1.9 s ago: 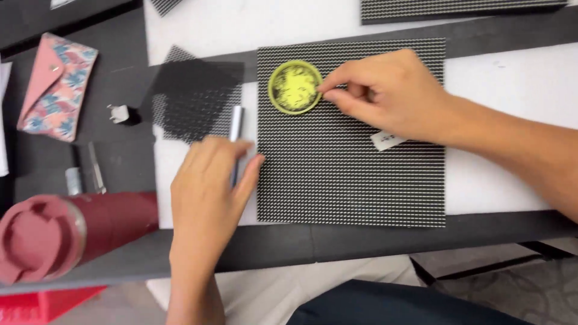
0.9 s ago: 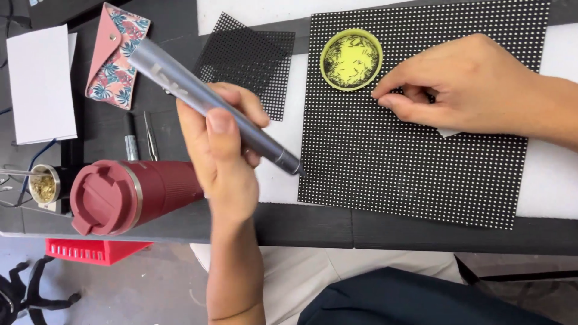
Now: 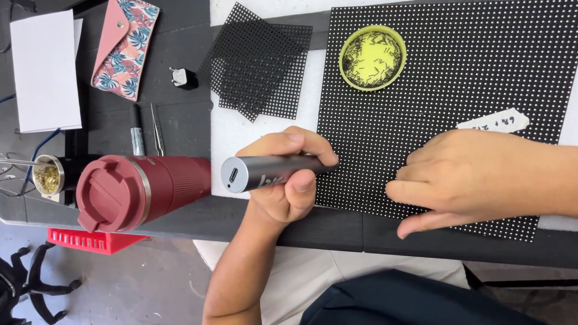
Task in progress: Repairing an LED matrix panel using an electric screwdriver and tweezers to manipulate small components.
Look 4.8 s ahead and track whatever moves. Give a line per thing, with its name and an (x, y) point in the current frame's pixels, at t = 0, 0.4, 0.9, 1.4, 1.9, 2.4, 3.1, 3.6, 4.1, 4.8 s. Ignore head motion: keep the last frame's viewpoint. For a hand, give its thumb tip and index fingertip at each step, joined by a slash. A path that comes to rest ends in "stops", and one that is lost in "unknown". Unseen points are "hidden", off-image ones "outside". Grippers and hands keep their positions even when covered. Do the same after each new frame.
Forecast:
silver-grey pen-style electric screwdriver: (275, 170) (278, 170) (284, 186) (293, 181) (299, 177) (295, 181) (292, 183) (283, 180) (262, 179) (349, 183)
left hand: (304, 174)/(298, 142) (306, 175)/(300, 143) (317, 182)/(311, 156) (329, 181)/(322, 160) (327, 187)/(331, 159) (327, 189)/(331, 161) (324, 191)/(329, 161) (297, 192)/(298, 156) (274, 191)/(276, 154) (374, 201)/(371, 170)
right hand: (399, 239)/(426, 195) (402, 244)/(426, 196) (403, 246)/(426, 197) (403, 246)/(426, 198) (388, 173)/(421, 159) (391, 161)/(396, 143) (390, 161)/(398, 146) (382, 179)/(370, 147) (400, 67)/(385, 58) (414, 78)/(425, 74)

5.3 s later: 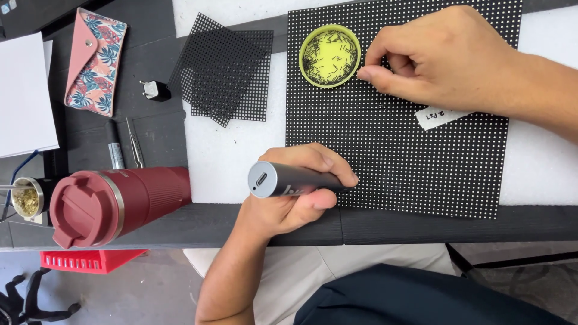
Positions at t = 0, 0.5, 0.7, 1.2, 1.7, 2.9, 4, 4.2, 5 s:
silver-grey pen-style electric screwdriver: (296, 181) (296, 189) (301, 198) (341, 219) (348, 225) (335, 223) (226, 213) (235, 212) (227, 201)
left hand: (330, 197)/(328, 170) (332, 203)/(328, 175) (338, 213)/(331, 185) (368, 224)/(360, 201) (349, 220)/(361, 202) (364, 227)/(357, 199) (247, 230)/(267, 180) (260, 226)/(279, 180) (260, 206)/(274, 176)
right hand: (367, 73)/(376, 68) (367, 73)/(375, 68) (366, 75)/(374, 69) (366, 75)/(372, 70) (355, 122)/(371, 112) (363, 191)/(373, 171) (338, 100)/(335, 89) (351, 60)/(349, 54) (338, 136)/(337, 120)

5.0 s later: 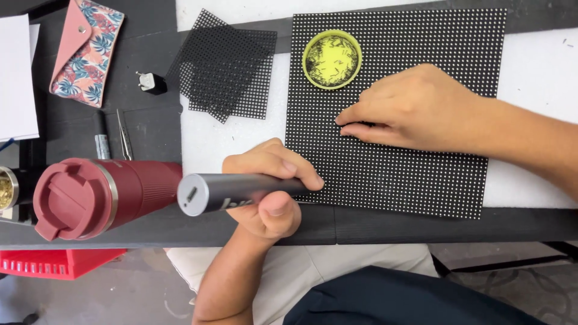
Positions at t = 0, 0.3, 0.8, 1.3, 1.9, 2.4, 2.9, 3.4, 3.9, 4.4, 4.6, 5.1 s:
silver-grey pen-style electric screwdriver: (246, 190) (244, 193) (257, 183) (221, 147) outside (415, 14) (413, 21) (414, 27) (411, 38) stops
left hand: (282, 194)/(290, 168) (281, 198)/(291, 177) (278, 200)/(287, 188) (235, 158)/(259, 147) (327, 138)/(323, 143) (327, 136)/(327, 144) (331, 127)/(331, 136) (333, 127)/(329, 126) (337, 134)/(322, 143) (339, 142)/(335, 156) (331, 140)/(336, 151) (334, 129)/(335, 130)
right hand: (343, 137)/(342, 121) (338, 133)/(340, 122) (332, 134)/(337, 125) (344, 141)/(329, 119) (394, 30)/(401, 53) (391, 46)/(398, 60) (390, 52)/(398, 66) (389, 56)/(398, 70) (386, 58)/(397, 71) (387, 61)/(395, 75) stops

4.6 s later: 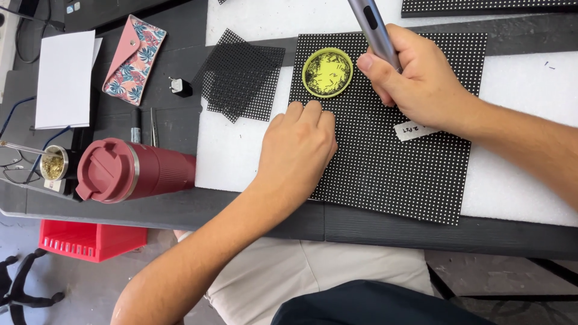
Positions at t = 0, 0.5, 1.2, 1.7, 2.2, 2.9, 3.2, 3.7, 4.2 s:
silver-grey pen-style electric screwdriver: (380, 42) (379, 41) (340, 47) (293, 114) (284, 193) (297, 210) (299, 210) (332, 237) (328, 228)
left hand: (319, 129)/(321, 138) (323, 121)/(323, 120) (342, 68)/(340, 42) (296, 112)/(292, 93) (295, 200)/(305, 180) (311, 220)/(324, 191) (314, 219)/(327, 192) (359, 227)/(358, 208) (354, 222)/(356, 202)
right hand: (360, 57)/(370, 71) (359, 58)/(371, 70) (348, 89)/(366, 89) (339, 151)/(342, 140) (348, 103)/(352, 111) (340, 122)/(352, 120) (339, 122)/(353, 122) (342, 123)/(354, 123) (343, 162)/(360, 160)

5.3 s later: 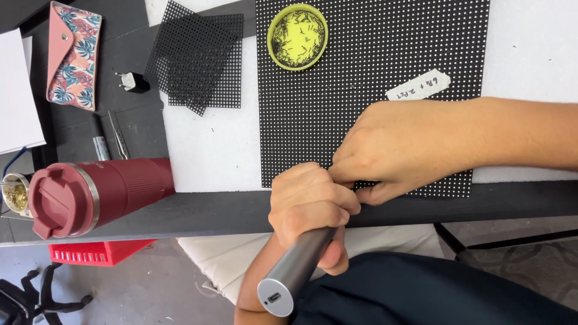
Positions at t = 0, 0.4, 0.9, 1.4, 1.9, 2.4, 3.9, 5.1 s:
silver-grey pen-style electric screwdriver: (302, 257) (301, 256) (190, 227) (176, 211) (170, 207) (164, 169) (217, 119) (244, 137)
left hand: (329, 253)/(339, 216) (326, 259)/(338, 218) (175, 249)/(207, 204) (142, 228)/(178, 194) (130, 222)/(167, 192) (131, 180)/(176, 167) (210, 130)/(215, 129) (322, 178)/(315, 189)
right hand: (358, 193)/(367, 180) (353, 198)/(366, 184) (342, 189)/(363, 178) (337, 195)/(348, 187) (340, 195)/(341, 184) (334, 188)/(339, 180) (330, 184)/(328, 173) (317, 97)/(321, 95)

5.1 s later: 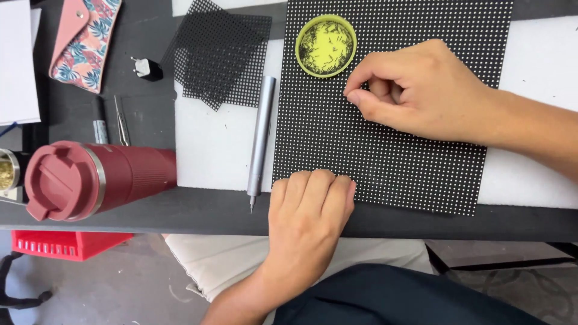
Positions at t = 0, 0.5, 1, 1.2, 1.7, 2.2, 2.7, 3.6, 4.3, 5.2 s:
silver-grey pen-style electric screwdriver: (261, 138) (261, 138) (261, 138) (261, 138) (261, 138) (261, 138) (256, 129) (302, 163) (307, 190) (335, 234)
left hand: (349, 177)/(341, 187) (332, 84)/(312, 96) (360, 209)/(328, 150) (338, 197)/(307, 166) (322, 193)/(297, 168) (293, 176)/(273, 161) (263, 136)/(247, 108) (347, 155)/(336, 135) (364, 184)/(349, 153) (402, 215)/(384, 194)
right hand: (351, 99)/(354, 98) (376, 45)/(378, 47) (379, 25)/(380, 31) (368, 29)/(370, 37) (367, 36)/(366, 42) (364, 42)/(362, 49) (362, 46)/(362, 55) (372, 59)/(374, 59) stops

